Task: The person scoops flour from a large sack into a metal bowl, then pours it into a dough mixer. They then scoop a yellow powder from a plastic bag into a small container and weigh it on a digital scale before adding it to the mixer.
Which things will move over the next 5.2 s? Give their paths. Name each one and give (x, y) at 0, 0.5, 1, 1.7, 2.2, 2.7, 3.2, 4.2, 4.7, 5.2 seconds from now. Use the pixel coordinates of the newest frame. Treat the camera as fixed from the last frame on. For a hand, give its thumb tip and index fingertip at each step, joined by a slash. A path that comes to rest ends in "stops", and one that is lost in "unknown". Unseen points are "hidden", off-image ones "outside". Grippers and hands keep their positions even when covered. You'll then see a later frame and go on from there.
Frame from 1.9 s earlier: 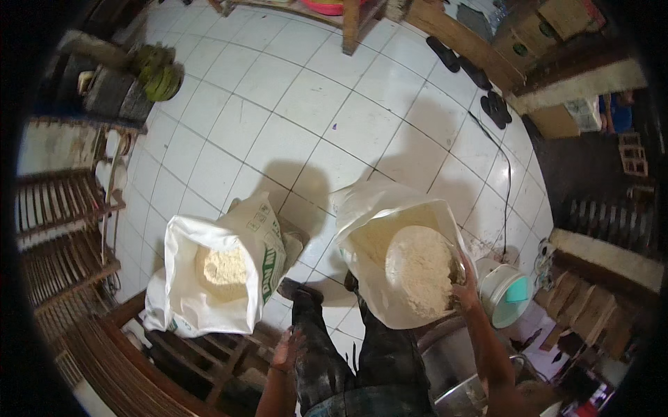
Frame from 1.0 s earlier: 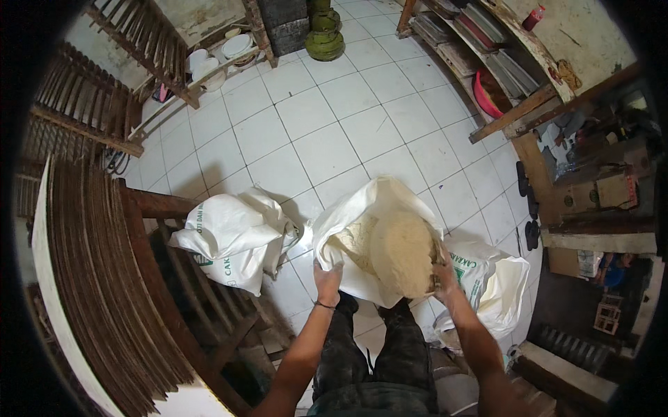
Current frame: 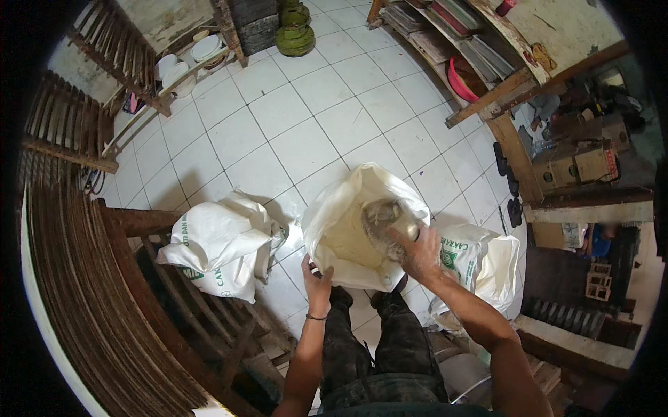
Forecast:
metal bowl: (389, 226) (469, 252) (516, 303) (411, 372) (407, 372) (427, 370) (458, 290) (355, 237) (391, 242) (428, 342)
left hand: (332, 269)/(310, 255) (319, 316)/(300, 312) (317, 333)/(300, 323) (311, 364)/(302, 356) (319, 372)/(307, 364) (331, 371)/(320, 363) (329, 314)/(325, 305) (322, 260)/(321, 251) (300, 290)/(299, 282) (311, 348)/(310, 346)
right hand: (402, 254)/(391, 229) (487, 273)/(489, 256) (519, 323)/(524, 313) (416, 386)/(423, 376) (409, 385)/(418, 378) (432, 384)/(439, 374) (461, 315)/(484, 286) (358, 253)/(359, 222) (415, 259)/(414, 232) (435, 361)/(447, 338)

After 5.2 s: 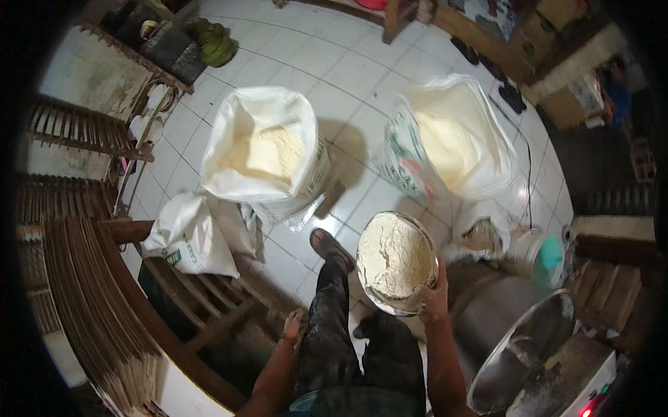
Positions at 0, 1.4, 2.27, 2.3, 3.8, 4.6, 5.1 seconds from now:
metal bowl: (398, 263) (439, 299) (407, 138) (407, 140) hidden hidden hidden
smaller white flour sack with green print: (267, 154) (267, 154) (267, 154) (267, 154) (273, 297) (271, 260) (275, 254)
left hand: (300, 312)/(303, 310) (319, 350)/(319, 348) (254, 253)/(258, 252) (247, 240)/(250, 240) (302, 352)/(301, 349) (253, 275)/(255, 272) (281, 243)/(284, 241)
right hand: (416, 290)/(433, 252) (458, 333)/(475, 307) (389, 136)/(388, 123) (376, 134)/(377, 122) (252, 254)/(245, 246) (282, 251)/(284, 243) (274, 273)/(276, 267)

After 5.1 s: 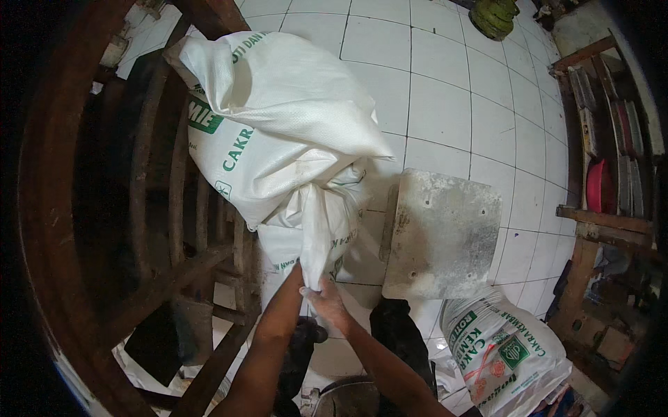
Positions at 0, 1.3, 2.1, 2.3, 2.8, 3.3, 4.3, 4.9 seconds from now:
large white flour sack with red and green logo: (503, 352) (503, 352) (503, 352) (503, 352) (469, 341) (460, 338) (419, 359) outside
left hand: (327, 236)/(330, 235) (283, 343)/(281, 337) (476, 306)/(462, 291) (532, 295)/(519, 275) (477, 307)/(480, 298) (483, 314)/(463, 298) (486, 325)/(468, 333) outside
right hand: (303, 289)/(309, 277) (379, 364)/(377, 348) outside/(498, 415) (499, 388)/(496, 385) (465, 357)/(463, 357) (455, 351)/(447, 348) (369, 349)/(367, 347) outside

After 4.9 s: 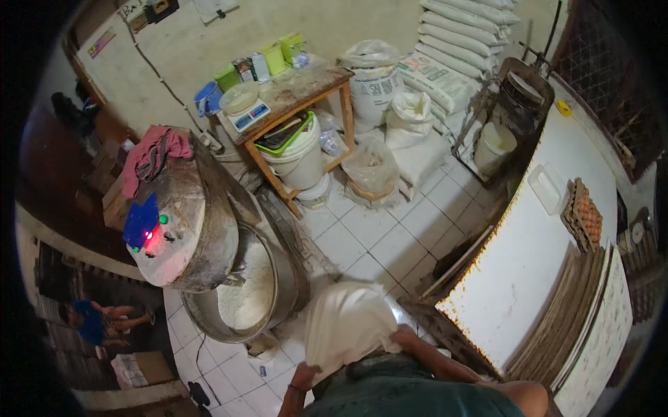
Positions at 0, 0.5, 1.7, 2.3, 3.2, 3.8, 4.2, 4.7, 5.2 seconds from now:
large white flour sack with red and green logo: (350, 325) (376, 246) (477, 143) (472, 147) (467, 45) (462, 50) (458, 56) stops
left hand: (321, 373)/(321, 366) (323, 283)/(325, 279) (442, 145)/(441, 150) (442, 150)/(436, 154) (447, 33)/(448, 30) (447, 38)/(445, 37) (437, 46)/(428, 44) (449, 44)/(447, 42) (441, 44)/(440, 42)
right hand: (390, 337)/(389, 337) (420, 304)/(416, 297) (492, 200)/(491, 197) (489, 195)/(486, 200) (493, 60)/(491, 60) (475, 60)/(471, 59) (475, 62)/(470, 62) stops

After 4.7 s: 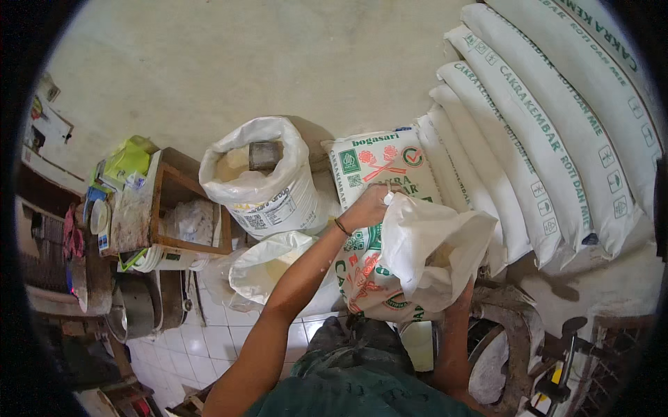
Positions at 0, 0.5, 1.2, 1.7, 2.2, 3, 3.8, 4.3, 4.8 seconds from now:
large white flour sack with red and green logo: (412, 255) (421, 247) (394, 269) (367, 240) (365, 194) (351, 203) (397, 101) (407, 108) (412, 125)
left hand: (404, 215)/(409, 200) (392, 196)/(396, 186) (365, 245)/(367, 239) (293, 247)/(302, 240) (287, 199)/(300, 192) (318, 220)/(320, 214) (343, 56)/(346, 76) (354, 68)/(354, 85) (339, 129)/(341, 137)
right hand: (463, 269)/(459, 257) (463, 255)/(452, 248) (453, 298)/(447, 293) (438, 194)/(441, 190) (426, 146)/(419, 136) (396, 167)/(394, 167) (451, 77)/(449, 74) (472, 73)/(464, 77) (478, 137)/(470, 139)

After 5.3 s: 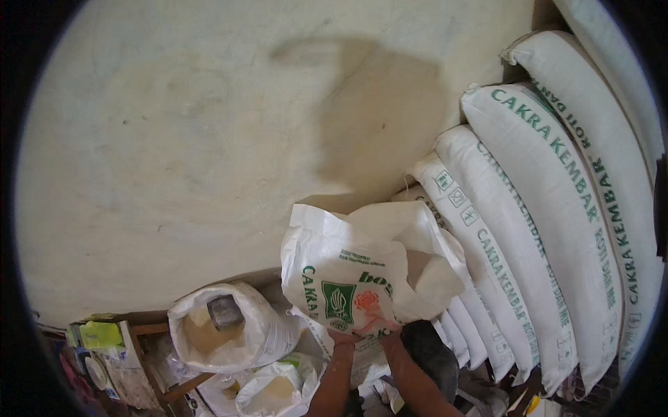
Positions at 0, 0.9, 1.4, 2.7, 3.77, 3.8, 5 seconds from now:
large white flour sack with red and green logo: (367, 271) (336, 233) (343, 251) (343, 251) (343, 251) (343, 251) hidden
left hand: (338, 317)/(348, 307) (322, 287)/(338, 284) (309, 361)/(316, 356) outside outside outside outside
right hand: (388, 291)/(378, 284) (491, 352)/(513, 343) (551, 347)/(578, 341) outside (347, 413)/(347, 411) (348, 411)/(348, 409) outside

